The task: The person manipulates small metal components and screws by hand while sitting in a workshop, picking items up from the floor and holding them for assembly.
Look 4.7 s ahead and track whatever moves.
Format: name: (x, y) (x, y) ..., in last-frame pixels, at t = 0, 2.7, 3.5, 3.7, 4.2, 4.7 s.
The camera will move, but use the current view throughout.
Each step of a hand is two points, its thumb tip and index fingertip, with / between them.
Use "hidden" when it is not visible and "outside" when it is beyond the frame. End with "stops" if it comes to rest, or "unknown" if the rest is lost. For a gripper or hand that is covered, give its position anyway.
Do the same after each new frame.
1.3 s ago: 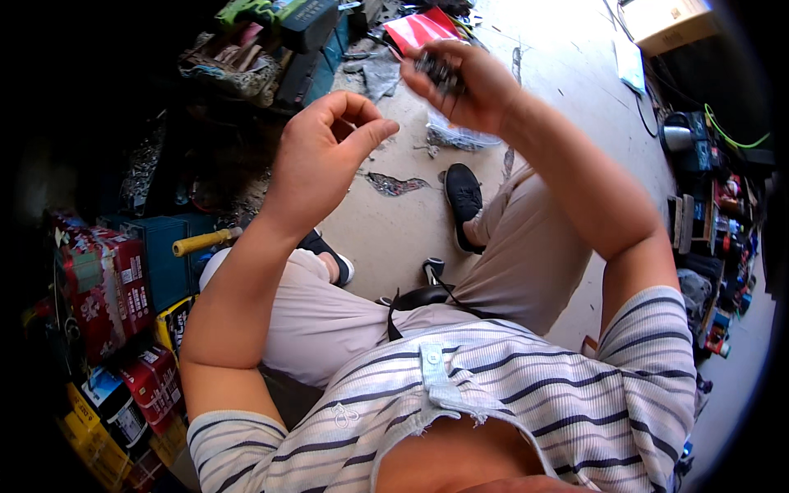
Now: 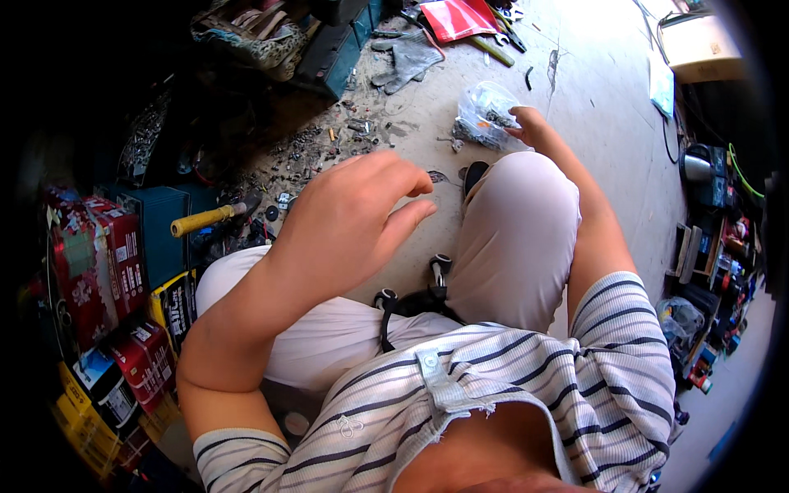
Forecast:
right hand: (508, 109)/(510, 110) (396, 234)/(383, 231) (460, 263)/(455, 259) (457, 255)/(459, 251) (364, 176)/(370, 174) (337, 131)/(334, 124)

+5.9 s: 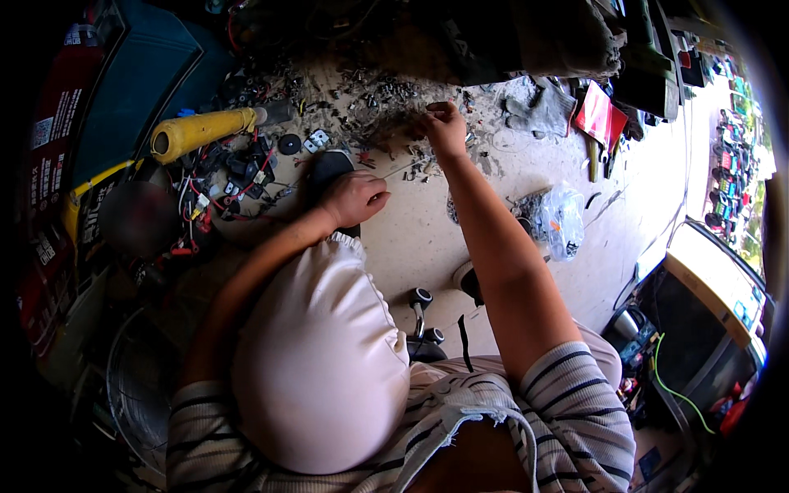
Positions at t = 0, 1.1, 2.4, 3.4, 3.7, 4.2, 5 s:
small metal part: (429, 111) (444, 147) (406, 132) (407, 137) hidden hidden hidden
right hand: (425, 111)/(423, 113) (456, 141)/(447, 148) (411, 137)/(410, 140) (414, 137)/(412, 138) (392, 177)/(395, 175) (367, 134)/(369, 134) (366, 131)/(372, 131)

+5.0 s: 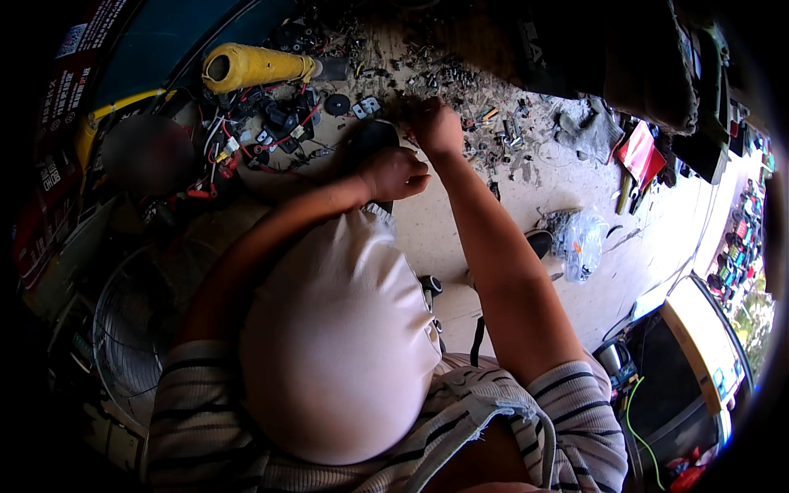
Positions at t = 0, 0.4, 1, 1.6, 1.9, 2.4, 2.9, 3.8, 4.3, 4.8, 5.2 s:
left hand: (423, 180)/(415, 177) (425, 180)/(413, 178) (422, 182)/(412, 179) (414, 127)/(425, 141) (412, 125)/(416, 147) (434, 168)/(419, 170) (434, 170)/(419, 171) (434, 169)/(421, 169) (434, 167)/(422, 169) (435, 167)/(422, 168) (433, 160)/(423, 164)
right hand: (418, 108)/(423, 109) (434, 118)/(431, 119) (439, 121)/(432, 119) (455, 119)/(439, 115) (432, 117)/(429, 120) (471, 109)/(469, 100) (466, 88)/(469, 94) (454, 106)/(456, 107) (448, 117)/(449, 112) (450, 128)/(451, 119) (456, 130)/(457, 123)

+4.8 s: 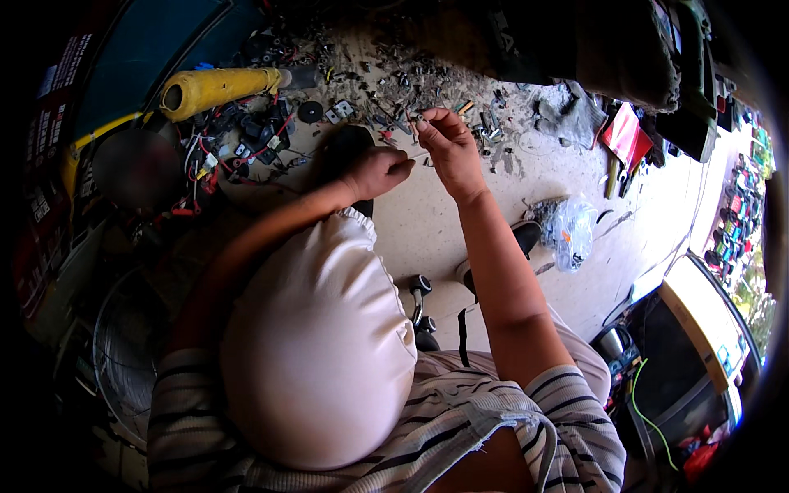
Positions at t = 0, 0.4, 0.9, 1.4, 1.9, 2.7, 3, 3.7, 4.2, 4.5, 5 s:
small metal part: (418, 118) (420, 122) (416, 121) (397, 138) hidden hidden hidden hidden hidden hidden hidden
small metal part: hidden hidden hidden hidden hidden (398, 108) (397, 111) (403, 115) (413, 120) hidden hidden
left hand: (412, 166)/(400, 169) (409, 160)/(400, 164) (404, 147)/(396, 160) (391, 126)/(394, 150) (405, 150)/(392, 166) (405, 152)/(394, 164) (395, 133)/(395, 156) (396, 132)/(395, 154) (399, 142)/(394, 157) (402, 144)/(393, 159) (403, 149)/(396, 162)
right hand: (423, 126)/(423, 117) (428, 128)/(429, 120) (427, 133)/(424, 126) (400, 145)/(397, 139) (426, 93)/(428, 94) (409, 114)/(406, 103) (409, 116)/(404, 107) (411, 118)/(410, 111) (425, 122)/(426, 121) (435, 119)/(439, 115) (432, 72)/(434, 70)

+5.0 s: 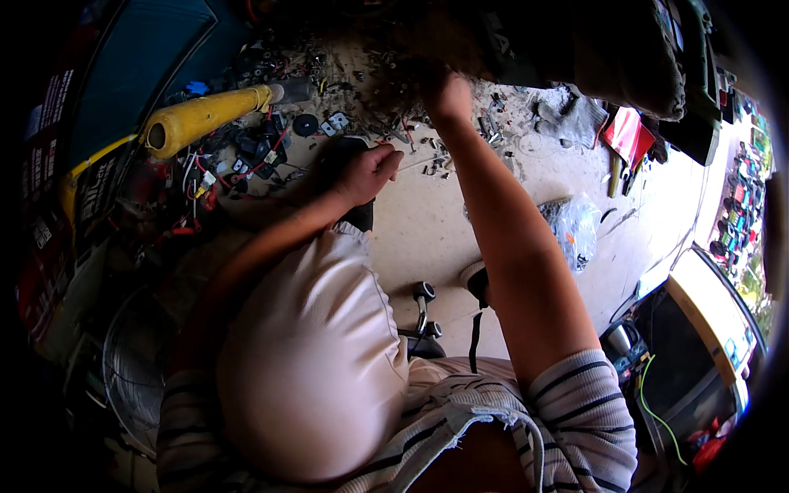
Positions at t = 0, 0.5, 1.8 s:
left hand: (400, 158)/(393, 172) (400, 158)/(393, 170) (389, 139)/(389, 162)
right hand: (426, 77)/(428, 75) (427, 100)/(429, 96) (438, 87)/(441, 93)

